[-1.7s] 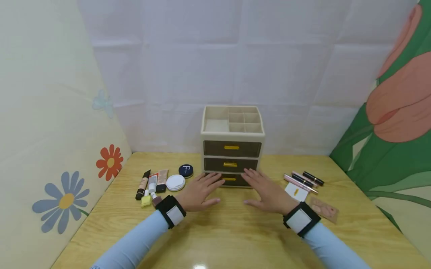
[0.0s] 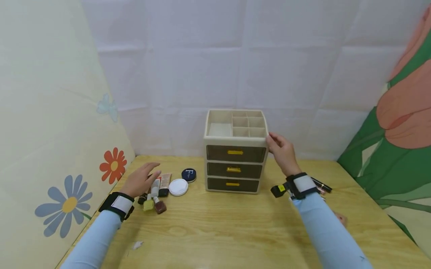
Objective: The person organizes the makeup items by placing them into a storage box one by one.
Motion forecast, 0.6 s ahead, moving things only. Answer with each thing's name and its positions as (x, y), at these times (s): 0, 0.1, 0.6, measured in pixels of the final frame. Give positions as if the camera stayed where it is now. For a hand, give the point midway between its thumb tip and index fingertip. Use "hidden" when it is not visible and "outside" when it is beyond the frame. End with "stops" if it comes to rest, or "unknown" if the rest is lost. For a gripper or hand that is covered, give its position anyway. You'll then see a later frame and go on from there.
left hand: (169, 168) (165, 168) (153, 169)

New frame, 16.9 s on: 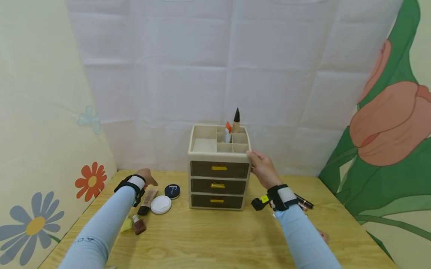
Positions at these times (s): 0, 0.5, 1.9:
wide peach tube with black cap: (147, 202) (145, 206) (145, 171)
left hand: (163, 185) (162, 197) (158, 169)

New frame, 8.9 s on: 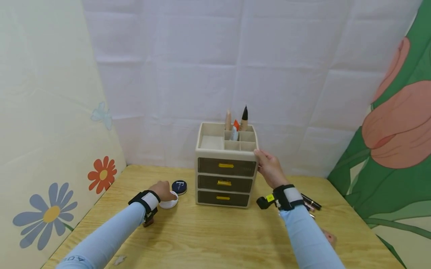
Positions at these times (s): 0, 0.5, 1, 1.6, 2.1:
round white compact: (169, 200) (170, 200) (170, 200) (170, 200) (169, 183)
left hand: (180, 197) (181, 198) (182, 200) (183, 200) (180, 184)

